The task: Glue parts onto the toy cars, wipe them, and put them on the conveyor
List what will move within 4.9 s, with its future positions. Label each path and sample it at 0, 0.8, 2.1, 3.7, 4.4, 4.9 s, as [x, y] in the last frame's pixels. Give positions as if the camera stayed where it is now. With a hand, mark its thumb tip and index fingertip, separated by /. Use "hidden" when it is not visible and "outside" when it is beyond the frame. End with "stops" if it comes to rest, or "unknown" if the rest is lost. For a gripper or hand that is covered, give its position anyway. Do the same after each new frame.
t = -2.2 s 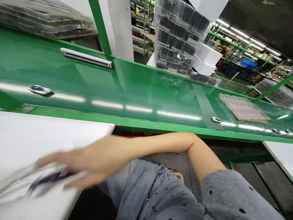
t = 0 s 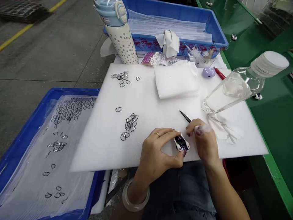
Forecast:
black and white toy car: [258, 96] [258, 96] [258, 96] [258, 96] [276, 125] hidden
clear glue syringe: [201, 130] [223, 134] [238, 156] [176, 66] stops
white wiping cloth: [225, 128] [225, 128] [225, 128] [225, 128] [225, 128] [226, 111]
left hand: [177, 150]/[181, 134] [179, 146]/[181, 135] [178, 148]/[181, 135] [168, 95]/[169, 86] unknown
right hand: [201, 131]/[193, 137] [253, 125]/[217, 144] unknown

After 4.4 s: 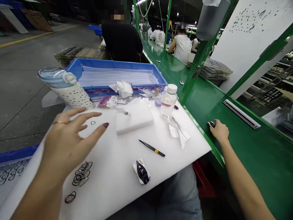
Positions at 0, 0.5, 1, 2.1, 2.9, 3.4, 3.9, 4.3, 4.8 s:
black and white toy car: [212, 125] hidden hidden hidden [188, 124] stops
white wiping cloth: [179, 130] [172, 128] [175, 130] [179, 131] [184, 98] [185, 108] [190, 96] [174, 90] [173, 143]
clear bottle with white cap: [168, 101] [168, 101] [168, 101] [168, 101] [168, 101] [180, 100] [181, 100] [170, 109] [168, 107]
right hand: [210, 124]/[212, 120] [176, 123]/[174, 123] [176, 118]/[174, 119] [183, 116]/[184, 122] [187, 76]/[188, 84] [193, 88]/[193, 88] [186, 90]/[183, 86] [180, 85]/[182, 91] [170, 136]/[171, 145]

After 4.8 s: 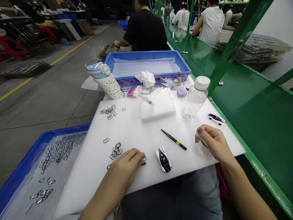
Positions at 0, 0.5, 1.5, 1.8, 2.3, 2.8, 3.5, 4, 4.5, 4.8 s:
white wiping cloth: [201, 139] [178, 141] [160, 164] [164, 167] [179, 161] [177, 160] [183, 160] [174, 161] [190, 129] [190, 129]
black tweezers with yellow band: [174, 140] [171, 137] [162, 124] stops
small black-rimmed window part: [143, 159] [137, 161] [151, 164] [153, 162] [166, 165] hidden hidden hidden hidden hidden
left hand: [141, 156]/[144, 160] [136, 163]/[136, 159] [152, 164]/[153, 159] [152, 164]/[152, 160] [164, 165]/[165, 160] [161, 164]/[161, 154] [163, 168]/[166, 147] [158, 162]/[166, 153] [158, 159]/[166, 150] [157, 159]/[166, 151]
right hand: [196, 130]/[195, 140] [179, 141]/[177, 141] [162, 164]/[155, 164] [167, 168]/[161, 167] [174, 160]/[171, 160] [171, 160]/[168, 160] [178, 154]/[174, 155] [171, 164]/[166, 161] [172, 155]/[173, 147] [167, 164]/[166, 160]

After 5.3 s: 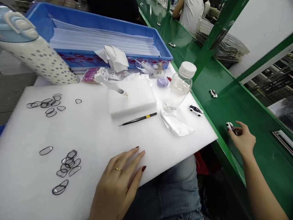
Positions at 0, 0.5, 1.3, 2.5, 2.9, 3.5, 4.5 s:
black and white toy car: [213, 93] [216, 94] [135, 170] [141, 161] [142, 160] hidden [144, 152]
clear glue syringe: [114, 87] [114, 87] [122, 89] [167, 144] [171, 147] [158, 154] [122, 86]
white wiping cloth: [176, 124] [176, 124] [176, 124] [176, 124] [176, 124] [176, 124] [170, 115]
left hand: [141, 167]/[144, 152] [140, 163]/[145, 151] [146, 171]/[143, 155] [147, 159]/[142, 150] [148, 159]/[141, 150] unknown
right hand: [229, 130]/[236, 123] [214, 96]/[218, 92] [123, 96]/[124, 93] [180, 131]/[166, 154] [183, 137]/[167, 160] [127, 141]/[141, 156] [174, 114]/[173, 117]

